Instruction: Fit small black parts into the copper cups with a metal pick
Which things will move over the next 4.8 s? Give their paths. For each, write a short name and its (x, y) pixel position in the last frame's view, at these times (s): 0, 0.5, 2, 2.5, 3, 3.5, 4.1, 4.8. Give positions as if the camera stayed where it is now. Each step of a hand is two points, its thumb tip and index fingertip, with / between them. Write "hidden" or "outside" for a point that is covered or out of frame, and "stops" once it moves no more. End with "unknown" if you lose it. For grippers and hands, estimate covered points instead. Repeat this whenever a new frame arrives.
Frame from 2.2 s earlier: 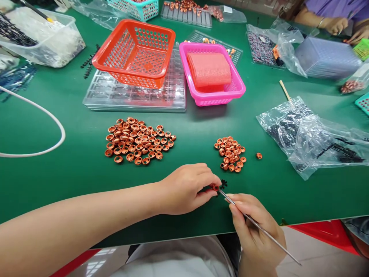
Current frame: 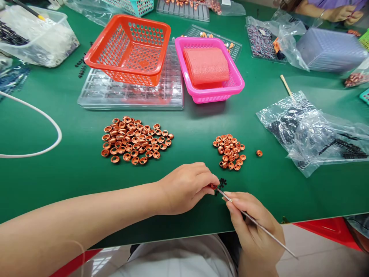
metal tweezers: (257, 224) (258, 221) (260, 228) (261, 229) (260, 229) (258, 232) stops

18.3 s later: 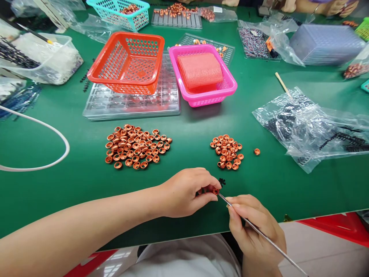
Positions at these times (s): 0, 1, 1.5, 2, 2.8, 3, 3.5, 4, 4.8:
metal tweezers: (263, 235) (261, 233) (262, 234) (252, 240) (236, 249) (235, 250) (233, 251) (230, 248) (304, 223)
small copper cup: (216, 192) (215, 191) (215, 191) (216, 198) (217, 211) (217, 212) (218, 212) (216, 211) (217, 203)
left hand: (216, 197)/(220, 194) (216, 197)/(221, 194) (216, 197)/(220, 194) (218, 205)/(222, 203) (218, 219)/(224, 217) (219, 220)/(224, 218) (217, 217)/(223, 218) (214, 213)/(222, 216) (219, 213)/(221, 206)

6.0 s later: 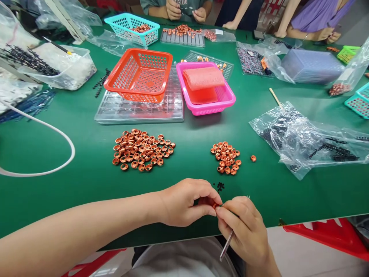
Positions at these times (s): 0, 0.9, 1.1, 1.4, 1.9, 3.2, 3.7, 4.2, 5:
metal tweezers: (232, 234) (232, 235) (231, 235) (230, 235) (258, 240) (247, 235) (246, 234) (248, 235) (272, 217)
small copper cup: (216, 206) (215, 207) (215, 206) (215, 206) (218, 204) hidden hidden (213, 169) (213, 169)
left hand: (216, 212)/(220, 209) (214, 211)/(220, 211) (214, 210)/(220, 210) (214, 210)/(220, 210) (219, 213)/(222, 207) (191, 167)/(196, 164) (219, 171)/(223, 171) (204, 183)/(208, 183) (206, 184)/(207, 175)
right hand: (222, 215)/(216, 211) (220, 215)/(213, 211) (219, 214)/(214, 211) (219, 214)/(213, 211) (232, 211)/(235, 210) (232, 210)/(232, 209) (231, 209)/(231, 209) (233, 211)/(234, 209) (258, 201)/(246, 195)

